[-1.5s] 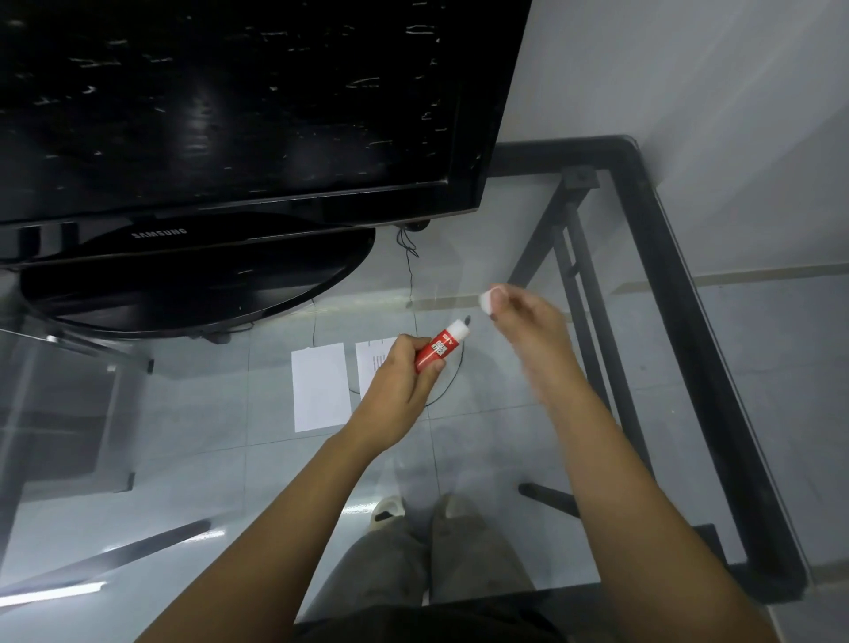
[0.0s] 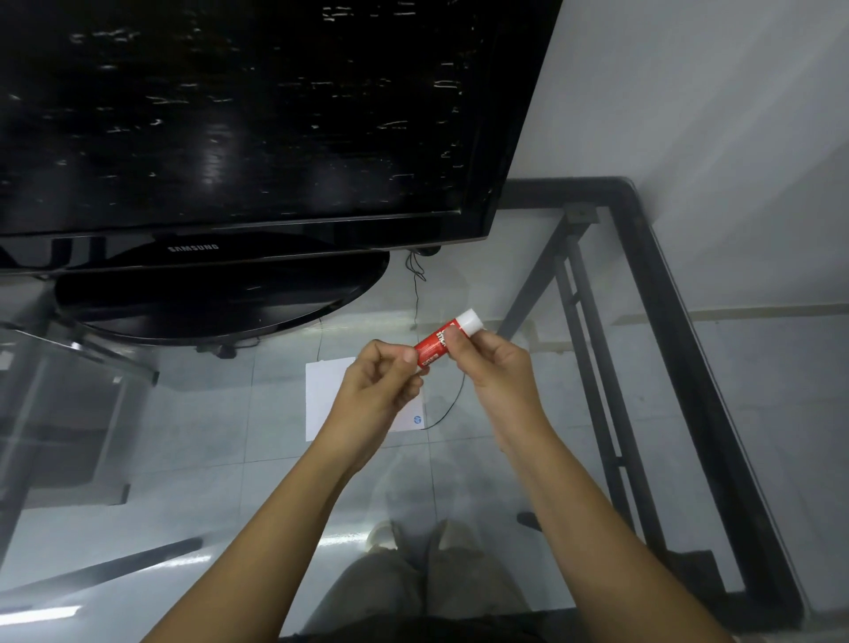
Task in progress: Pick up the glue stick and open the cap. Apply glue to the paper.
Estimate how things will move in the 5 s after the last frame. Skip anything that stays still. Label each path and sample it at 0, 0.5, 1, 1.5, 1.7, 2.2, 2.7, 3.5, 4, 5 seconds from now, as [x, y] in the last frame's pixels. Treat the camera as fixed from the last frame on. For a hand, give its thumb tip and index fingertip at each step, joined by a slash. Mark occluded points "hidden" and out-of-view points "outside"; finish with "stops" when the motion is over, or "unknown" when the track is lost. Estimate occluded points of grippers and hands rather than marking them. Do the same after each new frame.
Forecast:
red and white glue stick: [442, 342] [425, 336] [423, 330] [408, 332] [401, 332] [363, 328] [353, 383] [392, 402] [395, 415] [412, 392]
white paper with printed text on one side: [403, 400] [403, 400] [403, 400] [403, 400] [403, 400] [396, 392] [418, 408] stops
left hand: [419, 357]/[417, 361] [402, 344]/[398, 346] [387, 339]/[399, 346] [378, 363]/[368, 351] [386, 360]/[371, 330] [348, 351]/[340, 336] [332, 372]/[344, 376] [405, 417]/[399, 404] [411, 434]/[407, 417] [424, 407]/[414, 395]
right hand: [445, 330]/[436, 339] [436, 324]/[426, 333] [430, 320]/[419, 328] [408, 321]/[398, 337] [404, 319]/[397, 332] [405, 411]/[410, 358] [430, 432]/[436, 375] [426, 438]/[436, 374] [426, 437]/[436, 374] [426, 435]/[444, 368]

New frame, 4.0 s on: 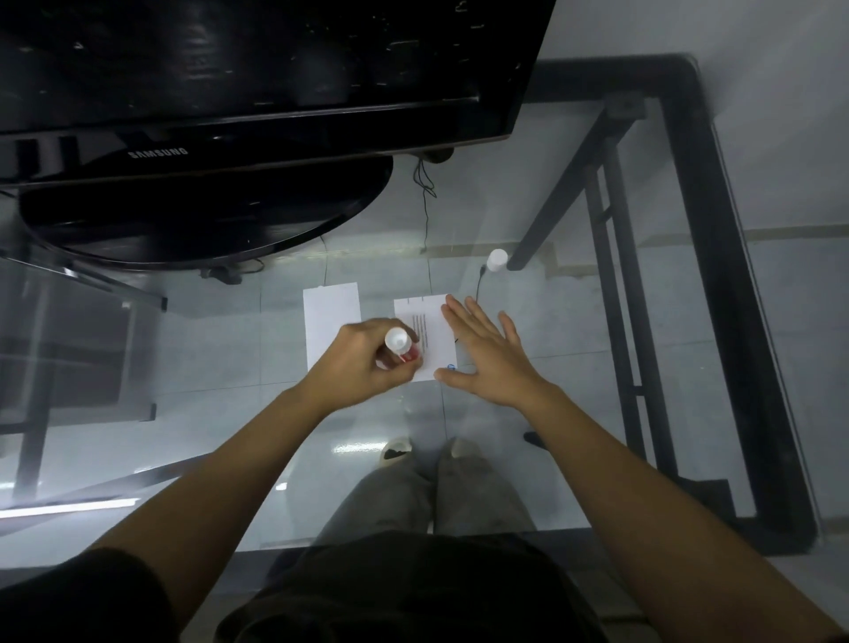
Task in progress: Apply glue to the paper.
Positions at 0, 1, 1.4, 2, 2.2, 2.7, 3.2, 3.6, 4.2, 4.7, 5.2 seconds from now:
red and white glue stick: [401, 346] [419, 321] [421, 317] [426, 292] [437, 337] [436, 319] [430, 262] [420, 330] [411, 334] [395, 297] [384, 292]
left hand: [418, 366]/[414, 349] [432, 337]/[421, 325] [436, 339]/[430, 326] [441, 320]/[434, 309] [448, 354]/[444, 342] [448, 341]/[443, 327] [445, 280]/[437, 267] [429, 351]/[426, 335] [420, 358]/[418, 340] [411, 320]/[404, 305] [399, 308]/[393, 296]
right hand: [435, 368]/[445, 301] [434, 366]/[454, 295] [435, 368]/[475, 290] stops

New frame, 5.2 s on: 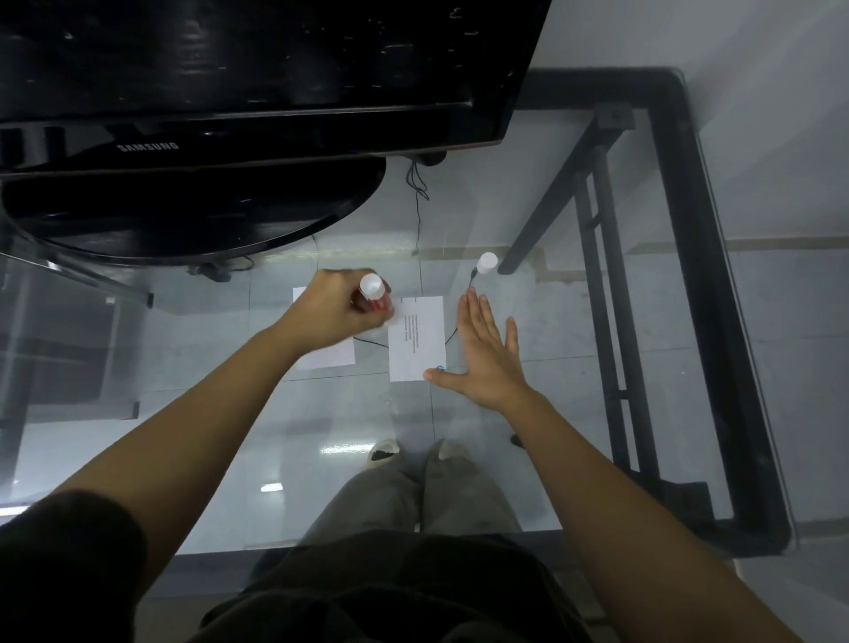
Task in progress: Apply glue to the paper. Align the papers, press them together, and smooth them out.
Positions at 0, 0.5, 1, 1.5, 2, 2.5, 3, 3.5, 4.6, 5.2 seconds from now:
red and white glue stick: [375, 292] [361, 263] [450, 223] [460, 230] stops
white paper with printed text on one side: [417, 339] [417, 339] [417, 339] [417, 339] [417, 339] [420, 338] [443, 309] [475, 294] [414, 338] [406, 333]
blank white paper: [324, 331] [324, 331] [324, 331] [324, 331] [324, 331] [324, 331] [324, 331] [381, 337] [381, 358] hidden
left hand: [390, 308]/[384, 296] [352, 267]/[355, 265] [458, 247]/[448, 216] [435, 247]/[439, 206] [413, 312]/[394, 299] [400, 301]/[391, 293] [361, 297]/[370, 282] [367, 352]/[368, 331] [390, 316]/[384, 328] [385, 306]/[357, 291]
right hand: [422, 370]/[462, 293] [423, 370]/[448, 297] [423, 369]/[447, 298] [421, 369]/[447, 298] [422, 368]/[446, 298] [424, 366]/[447, 297] [459, 337]/[458, 322] [489, 325]/[498, 312] [437, 322]/[454, 296] [429, 296]/[437, 294]

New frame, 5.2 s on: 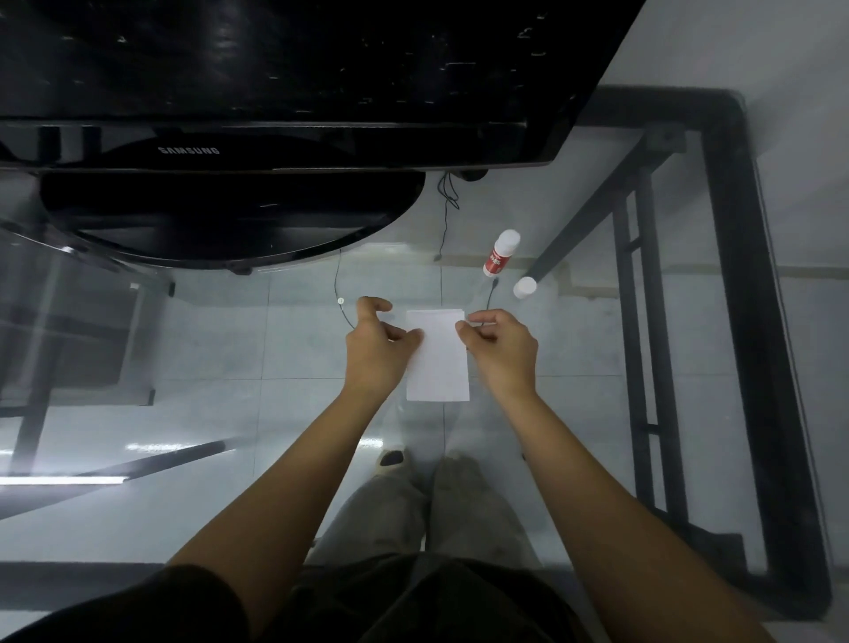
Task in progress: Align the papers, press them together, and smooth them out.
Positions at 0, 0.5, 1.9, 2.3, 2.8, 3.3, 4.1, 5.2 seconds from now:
left hand: [417, 326]/[388, 308] [414, 322]/[389, 309] [419, 363]/[372, 339] [430, 356]/[412, 299] [413, 407]/[421, 355] [424, 362]/[414, 319] stops
right hand: [462, 319]/[470, 317] [460, 314]/[471, 310] [449, 357]/[447, 311] [451, 356]/[448, 312] [452, 356]/[449, 313] [453, 374]/[458, 328] [454, 388]/[458, 335] [451, 351]/[459, 301]

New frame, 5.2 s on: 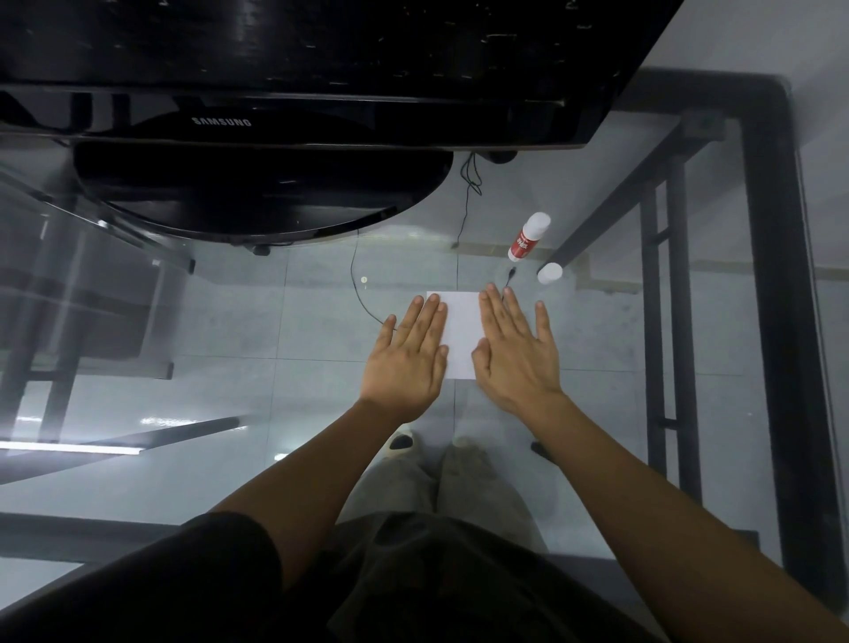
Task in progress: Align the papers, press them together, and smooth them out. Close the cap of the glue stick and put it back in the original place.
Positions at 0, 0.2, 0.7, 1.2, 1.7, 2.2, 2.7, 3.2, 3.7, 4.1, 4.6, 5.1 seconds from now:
red and white glue stick: [528, 237] [528, 237] [528, 237] [528, 237] [528, 237] [528, 237] [528, 237] [506, 231] [465, 250] [470, 247] [502, 265] [515, 245]
white glue stick cap: [549, 273] [549, 273] [549, 273] [549, 273] [549, 273] [549, 273] [549, 273] [549, 273] [553, 272] [560, 297] [562, 286] [581, 263]
left hand: [443, 344]/[435, 301] [442, 344]/[434, 300] [459, 336]/[452, 292] [455, 334]/[451, 290] [454, 341]/[438, 296] [442, 332]/[424, 286] [524, 257]/[508, 213] [516, 242]/[504, 234] [467, 260]/[466, 239] [459, 266]/[471, 243] [484, 281]/[483, 268] [470, 248]/[487, 267]
right hand: [473, 335]/[484, 285] [471, 337]/[481, 288] [476, 341]/[486, 294] [478, 341]/[488, 294] [476, 342]/[490, 293] [488, 341]/[505, 294] [538, 341]/[567, 306] [537, 333]/[563, 302] [547, 273]/[549, 254] [555, 278]/[546, 280] [519, 249]/[507, 256] [538, 228]/[525, 229]

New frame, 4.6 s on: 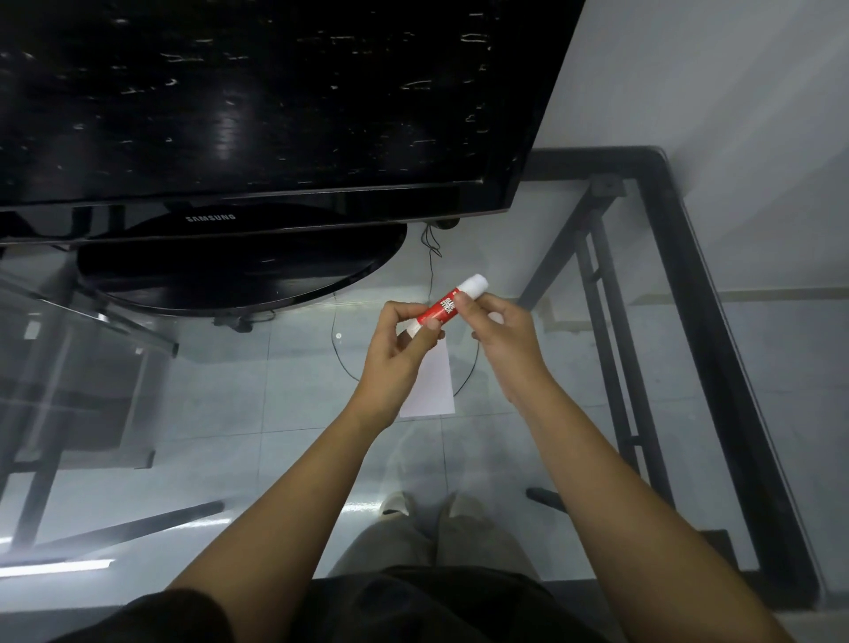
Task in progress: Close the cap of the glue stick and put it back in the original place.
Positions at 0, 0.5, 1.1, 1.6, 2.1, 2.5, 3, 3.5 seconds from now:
red and white glue stick: [446, 306] [453, 289] [453, 280] [441, 283] [435, 292] [437, 294] [439, 303] [466, 296]
white glue stick cap: [495, 317] [506, 297] [505, 295] [497, 293] [486, 283] [488, 280] [479, 294] [491, 281]
left hand: [433, 320]/[431, 310] [418, 295]/[434, 309] [430, 291]/[435, 305] [407, 276]/[436, 311] [415, 297]/[419, 295] [422, 290]/[420, 288] [424, 294]/[424, 295] [398, 298]/[387, 277]
right hand: [456, 292]/[448, 298] [468, 274]/[459, 276] [469, 269]/[459, 268] [458, 267]/[445, 272] [483, 275]/[468, 257] [481, 272]/[462, 266] [466, 285]/[454, 275] [469, 287]/[472, 286]

